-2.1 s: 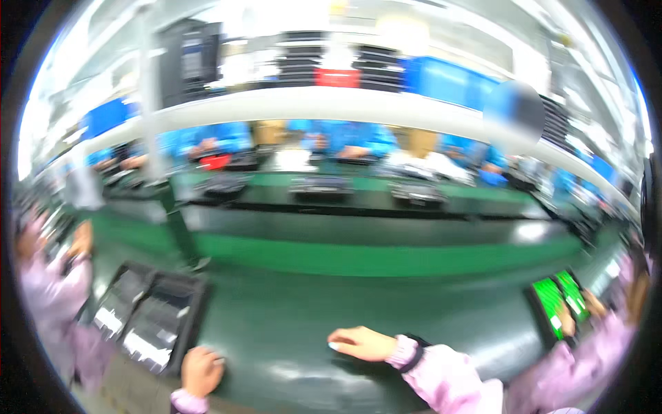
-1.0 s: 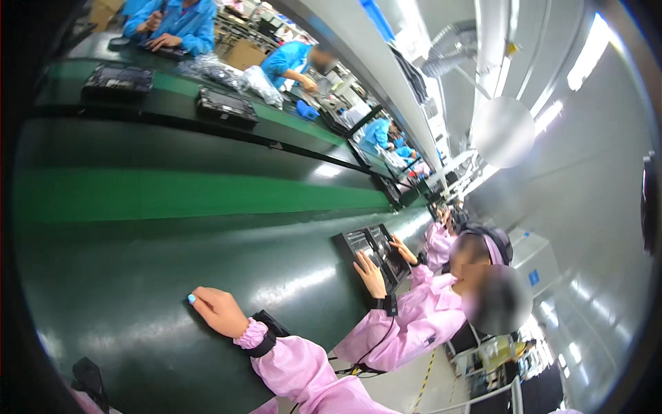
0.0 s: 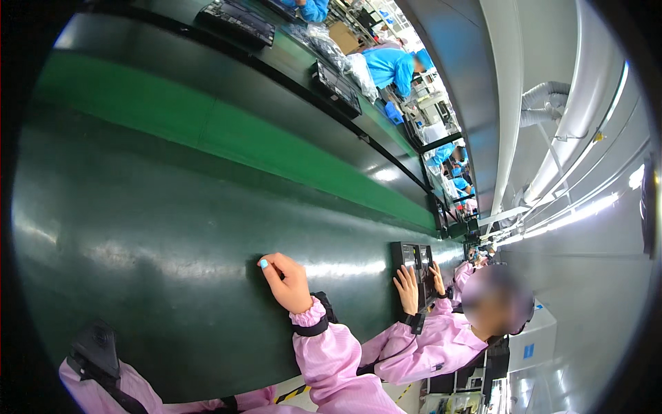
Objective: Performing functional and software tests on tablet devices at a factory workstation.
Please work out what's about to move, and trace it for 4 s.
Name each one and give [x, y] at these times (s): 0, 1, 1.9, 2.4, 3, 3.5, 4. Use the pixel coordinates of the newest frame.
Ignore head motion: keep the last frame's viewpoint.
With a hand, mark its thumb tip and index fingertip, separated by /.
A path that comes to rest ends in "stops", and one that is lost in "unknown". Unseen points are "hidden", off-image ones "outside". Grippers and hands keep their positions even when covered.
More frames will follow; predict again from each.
right hand: [263, 263]/[263, 262] [249, 245]/[249, 244] [229, 245]/[232, 238] [236, 252]/[240, 246] stops

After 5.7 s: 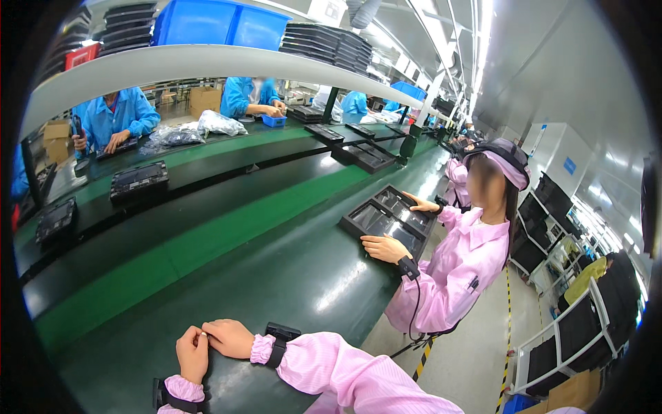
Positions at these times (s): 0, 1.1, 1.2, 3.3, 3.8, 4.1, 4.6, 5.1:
black foam tray: [391, 223] [391, 223] [391, 223] [391, 223] [391, 223] [391, 223] [329, 259] [208, 362]
black tablet: [383, 230] [383, 230] [383, 230] [383, 230] [383, 230] [383, 230] [310, 270] [179, 390]
black tablet: [404, 210] [404, 210] [404, 210] [404, 210] [404, 210] [404, 210] [353, 238] [235, 329]
left hand: [201, 334]/[202, 341] [200, 333]/[199, 337] [200, 333]/[199, 338] [193, 318]/[194, 332] [192, 316]/[194, 329] [193, 314]/[197, 327] [194, 328]/[196, 335] [155, 412]/[127, 390]
right hand: [209, 338]/[208, 332] [206, 336]/[209, 333] [206, 336]/[208, 333] [197, 324]/[199, 321] [196, 322]/[199, 319] [277, 253]/[282, 245] [288, 302]/[296, 292] [243, 398]/[220, 377]

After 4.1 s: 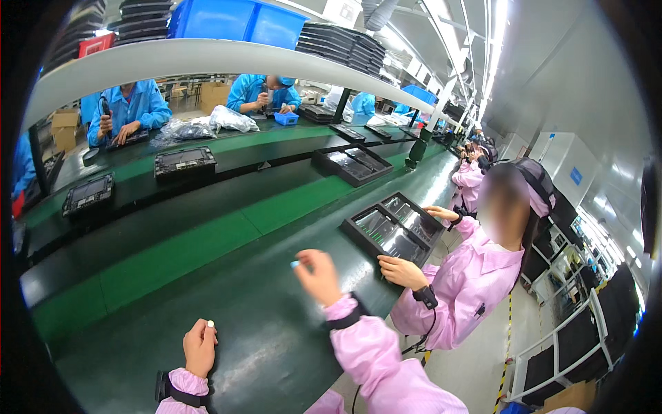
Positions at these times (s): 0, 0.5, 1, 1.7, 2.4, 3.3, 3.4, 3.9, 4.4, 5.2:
black foam tray: [395, 231] [342, 269] [221, 375] [233, 376] [223, 381] stops
black tablet: [385, 237] [322, 280] [194, 401] [193, 400] [187, 400] [187, 400] [187, 400] [184, 399] [187, 401] outside
black tablet: [412, 219] [366, 250] [250, 345] [269, 350] [263, 352] [263, 352] [263, 352] [265, 350] [273, 351] [277, 373]
left hand: [210, 324]/[212, 336] [210, 338]/[212, 344] outside/[142, 400] outside/[166, 413] outside/[168, 411] [233, 410]/[230, 393] [235, 404]/[232, 393] [233, 396]/[226, 396] [248, 386]/[229, 393] [149, 367]/[147, 359]
right hand: [296, 265]/[301, 256] [303, 311]/[312, 303] [263, 408]/[241, 389] [332, 332]/[334, 320] [297, 360]/[286, 351] [299, 354]/[304, 340] [298, 353]/[303, 339] [318, 329]/[308, 323] [312, 326]/[302, 327] [254, 328]/[245, 320]

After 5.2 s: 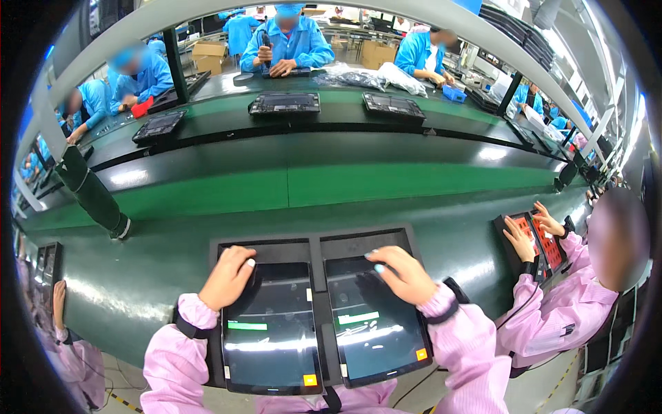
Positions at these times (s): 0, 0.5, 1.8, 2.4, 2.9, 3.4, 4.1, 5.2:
black foam tray: [321, 308] [321, 308] [321, 308] [321, 308] [321, 308] [321, 308] [308, 303] [312, 302]
black tablet: [269, 327] [265, 328] [260, 321] [258, 321] [258, 322] [256, 323] [255, 322] [260, 318]
black tablet: [374, 319] [367, 322] [366, 316] stops
left hand: [250, 264]/[252, 256] [251, 263]/[253, 266] [280, 263]/[283, 260] [260, 260]/[259, 252] [241, 264]/[243, 259] [278, 268]/[282, 257] [238, 350]/[245, 325] [248, 381]/[219, 339]
right hand: [380, 267]/[375, 257] [350, 257]/[342, 255] [375, 248]/[369, 245] [364, 248]/[360, 243] [337, 256]/[335, 250] [366, 251]/[363, 248] [406, 315]/[400, 304] [348, 376]/[357, 340]

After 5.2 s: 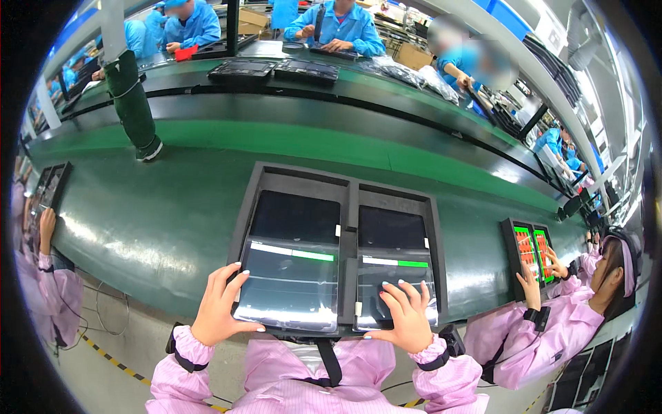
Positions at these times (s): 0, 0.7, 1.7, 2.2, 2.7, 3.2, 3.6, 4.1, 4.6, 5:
left hand: [263, 328]/[246, 275] [314, 335]/[313, 306] [237, 324]/[249, 330] [248, 330]/[243, 332] [268, 328]/[257, 300] [276, 332]/[261, 308] [277, 336]/[261, 308] [276, 334]/[259, 301] [247, 334]/[230, 305] [227, 262]/[218, 227]
right hand: [366, 335]/[383, 297] [404, 332]/[422, 293] [400, 335]/[423, 296] [399, 335]/[424, 294] [373, 333]/[390, 301] [368, 341]/[387, 313] [370, 337]/[385, 312] [373, 331]/[389, 305] [371, 344]/[378, 324] [441, 271]/[447, 253]

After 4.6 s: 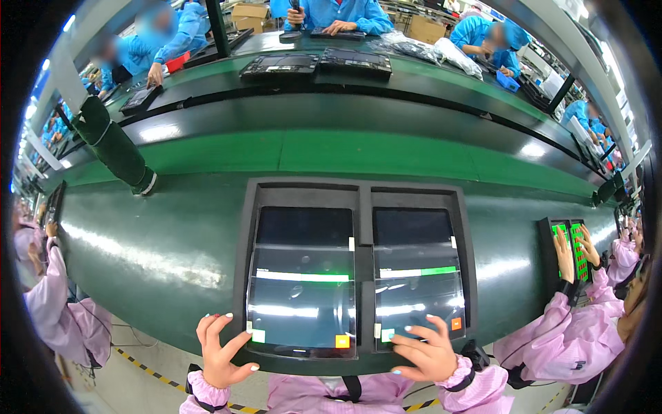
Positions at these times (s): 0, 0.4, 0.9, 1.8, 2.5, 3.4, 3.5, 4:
black foam tray: [365, 265] [365, 265] [366, 266] [363, 253] [371, 250] stops
black tablet: [417, 277] [417, 277] [417, 276] [415, 268] [421, 264] stops
left hand: [262, 364]/[244, 336] [235, 296]/[220, 260] [250, 302]/[231, 259] [242, 301]/[217, 262] [229, 300]/[204, 262] [225, 298]/[201, 260] [230, 296]/[208, 259] [264, 326]/[234, 258]
right hand: [391, 370]/[399, 350] [472, 285]/[480, 264] [475, 284]/[481, 263] [469, 325]/[468, 312] [483, 294]/[477, 289] [471, 297]/[476, 282] [471, 290]/[477, 275] [486, 278]/[488, 265]

